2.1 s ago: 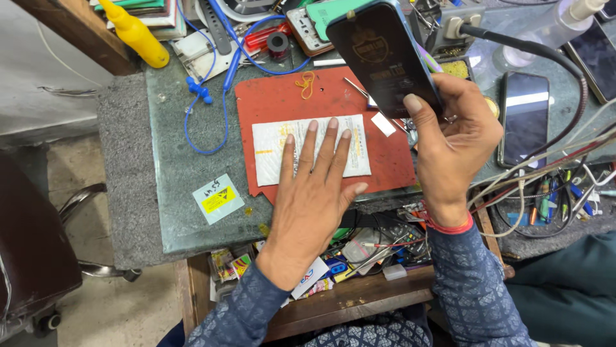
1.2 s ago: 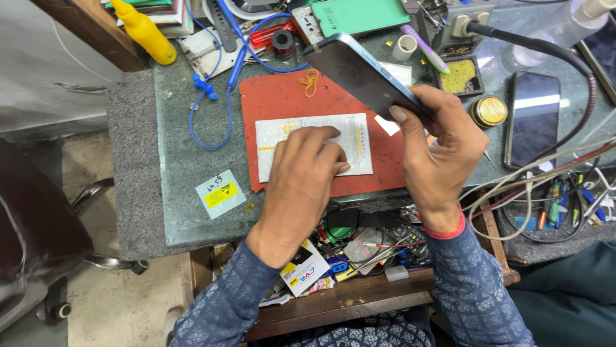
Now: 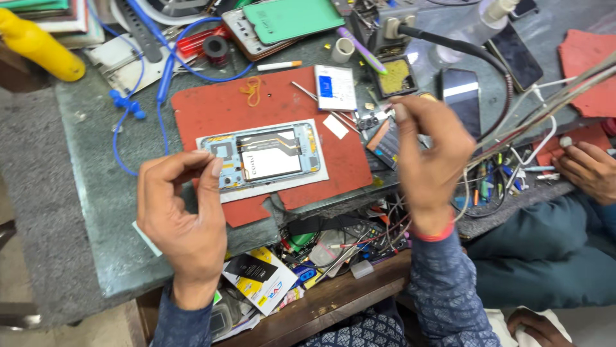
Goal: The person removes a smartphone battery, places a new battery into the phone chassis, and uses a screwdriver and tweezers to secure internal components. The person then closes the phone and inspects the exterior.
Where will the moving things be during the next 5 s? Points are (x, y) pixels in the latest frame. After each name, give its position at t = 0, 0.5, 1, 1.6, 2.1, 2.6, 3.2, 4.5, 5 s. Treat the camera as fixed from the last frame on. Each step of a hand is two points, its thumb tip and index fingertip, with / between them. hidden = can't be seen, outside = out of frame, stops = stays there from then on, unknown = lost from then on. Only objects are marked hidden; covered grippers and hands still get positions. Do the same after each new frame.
light blue opened smartphone: (260, 156) (260, 156) (260, 156) (260, 156) (260, 156) (288, 143) (286, 143) (307, 132) (309, 112)
silver precision screwdriver with red cap: (424, 133) (424, 133) (388, 135) (348, 138) (364, 133) (374, 119) (360, 123) (389, 105) (398, 67)
left hand: (216, 161)/(202, 160) (208, 171)/(213, 155) (261, 169)/(259, 157) (292, 170)/(284, 158) (307, 170)/(296, 153) (318, 177)/(314, 157) (315, 180)/(311, 157) (332, 163)/(331, 144) (316, 145)/(299, 107)
right hand: (399, 115)/(397, 106) (430, 131)/(429, 120) (320, 132)/(314, 124) (346, 145)/(368, 115) (359, 142)/(379, 115) (364, 128)/(390, 75) (354, 131)/(368, 84) (369, 113)/(368, 81) (389, 79)/(403, 59)

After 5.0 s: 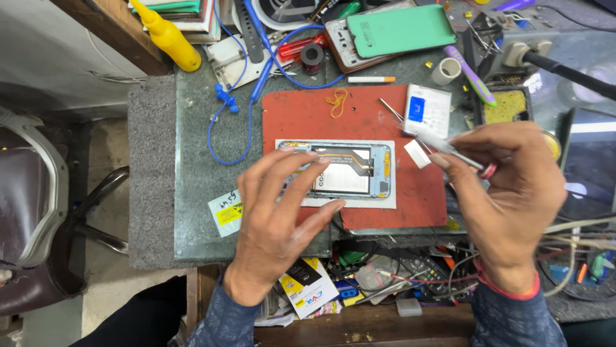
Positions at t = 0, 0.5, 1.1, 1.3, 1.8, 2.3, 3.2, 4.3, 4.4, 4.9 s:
light blue opened smartphone: (335, 171) (333, 165) (327, 178) (323, 186) (309, 186) (311, 174) (318, 168) (315, 176) (313, 176) (307, 172)
silver precision screwdriver with red cap: (448, 150) (426, 139) (417, 194) (374, 218) (312, 227) (314, 213) (319, 203) (346, 194) (341, 195) (328, 186)
left hand: (337, 207)/(323, 166) (316, 201)/(303, 173) (298, 212)/(296, 187) (289, 219)/(292, 193) (275, 223)/(277, 195) (275, 206)/(274, 185) (285, 199)/(283, 177) (287, 206)/(278, 190) (286, 209)/(278, 191) (280, 206)/(273, 185)
right hand: (440, 153)/(463, 134) (427, 152)/(443, 124) (386, 188)/(387, 159) (354, 213)/(347, 191) (312, 234)/(294, 211) (312, 220)/(298, 201) (319, 216)/(304, 195) (321, 193)/(318, 177) (313, 197)/(310, 181) (304, 189)/(306, 175)

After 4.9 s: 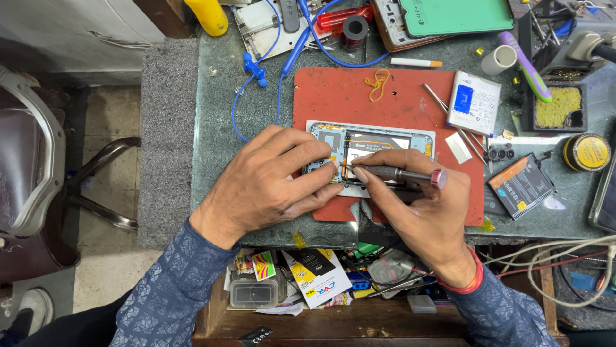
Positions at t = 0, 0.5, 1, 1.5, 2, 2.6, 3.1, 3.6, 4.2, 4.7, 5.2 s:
light blue opened smartphone: (371, 156) (370, 151) (369, 149) (367, 149) (369, 162) (372, 169) (364, 171) (364, 169) (366, 173) (362, 169) (369, 173)
silver precision screwdriver with red cap: (393, 173) (391, 172) (391, 170) (386, 170) (396, 180) (402, 188) (390, 195) (386, 193) (388, 196) (391, 191) (395, 194)
left hand: (334, 192)/(330, 169) (328, 180)/(328, 159) (329, 183)/(329, 161) (323, 183)/(328, 161) (319, 193)/(327, 176) (324, 195)/(333, 167) (329, 203)/(338, 140) (325, 202)/(337, 136) (325, 205)/(340, 139) (324, 200)/(336, 137) (321, 202)/(328, 177)
right hand: (363, 175)/(367, 160) (361, 173)/(365, 155) (361, 172)/(367, 154) (359, 173)/(360, 156) (369, 180)/(369, 164) (377, 186)/(378, 171) (362, 192)/(363, 179) (360, 188)/(361, 177) (363, 193)/(363, 180) (365, 189)/(365, 176) (367, 192)/(369, 177)

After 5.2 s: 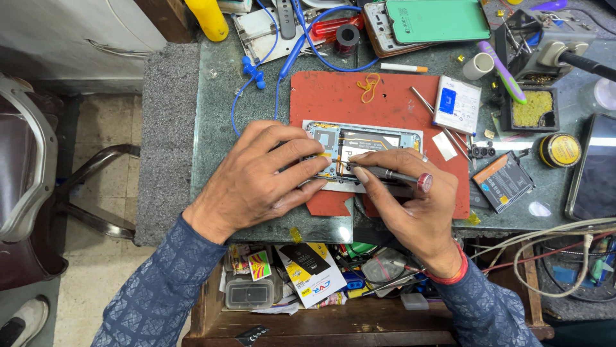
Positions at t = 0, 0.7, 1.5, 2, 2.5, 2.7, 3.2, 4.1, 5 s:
light blue opened smartphone: (363, 155) (363, 153) (366, 134) (367, 129) (376, 142) (375, 138) (373, 142) (381, 139) (374, 138)
silver precision screwdriver with red cap: (387, 173) (385, 175) (385, 176) (386, 174) (401, 169) (407, 165) (440, 163) (394, 110) (354, 111)
metal tweezers: (442, 122) (442, 122) (442, 122) (442, 122) (442, 122) (442, 122) (442, 122) hidden (470, 86)
left hand: (318, 184)/(325, 159) (318, 185)/(325, 163) (322, 171)/(328, 147) (328, 164)/(332, 137) (334, 172)/(338, 150) (333, 169)/(337, 148) (332, 173)/(336, 142) (339, 180)/(346, 94) (335, 181)/(343, 88)
right hand: (361, 173)/(363, 158) (360, 174)/(360, 159) (364, 156)/(366, 141) (361, 149)/(364, 133) (386, 156)/(388, 138) (392, 149)/(393, 134) (435, 142)/(441, 129) (414, 98)/(409, 69) (547, 6)/(555, 20)

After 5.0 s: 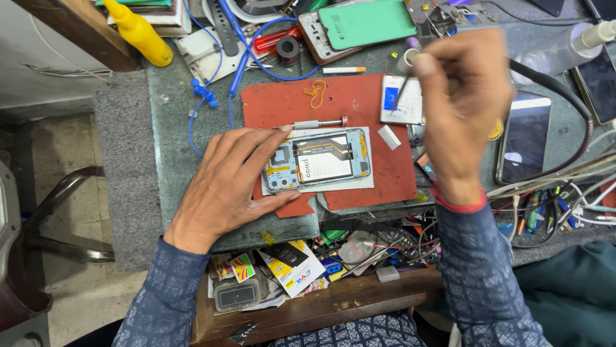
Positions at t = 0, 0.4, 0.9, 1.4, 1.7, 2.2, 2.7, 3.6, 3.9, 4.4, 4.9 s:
light blue opened smartphone: (317, 160) (321, 162) (317, 156) (303, 145) (300, 136) (305, 133) stops
metal tweezers: (400, 92) (431, 158) (443, 183) (357, 161) (346, 161) (341, 163) (347, 161) stops
left hand: (293, 196)/(286, 126) (296, 197)/(290, 131) (303, 197)/(279, 125) (295, 186)/(264, 115) (294, 178)/(272, 115) (297, 176)/(276, 115) (297, 179)/(277, 118) stops
right hand: (420, 57)/(427, 66) (434, 158)/(447, 154) (403, 162)/(404, 147) (314, 140)/(315, 130) (308, 135)/(309, 126) (311, 135)/(310, 125) (314, 131)/(317, 124) (314, 136)/(314, 125) stops

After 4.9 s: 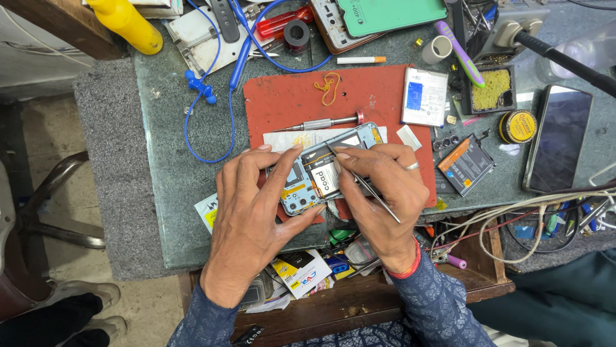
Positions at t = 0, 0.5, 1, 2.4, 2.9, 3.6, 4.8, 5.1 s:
light blue opened smartphone: (327, 168) (328, 170) (323, 172) (382, 198) (382, 198) (348, 189) (337, 191) (337, 190)
metal tweezers: (366, 185) (368, 189) (375, 190) (427, 222) (457, 198) (442, 173) (416, 190) (393, 199)
left hand: (318, 213)/(296, 149) (318, 217)/(295, 153) (316, 217)/(288, 149) (343, 153)/(343, 153) (148, 221)/(126, 226) (345, 226)/(316, 165) (337, 226)/(308, 167) (336, 224)/(307, 165)
right hand: (341, 169)/(343, 161) (345, 170)/(348, 162) (345, 165)/(351, 162) (401, 201)/(409, 194) (430, 175)/(439, 166) (408, 159)/(412, 150) (393, 168)/(397, 161) (378, 177)/(383, 170)

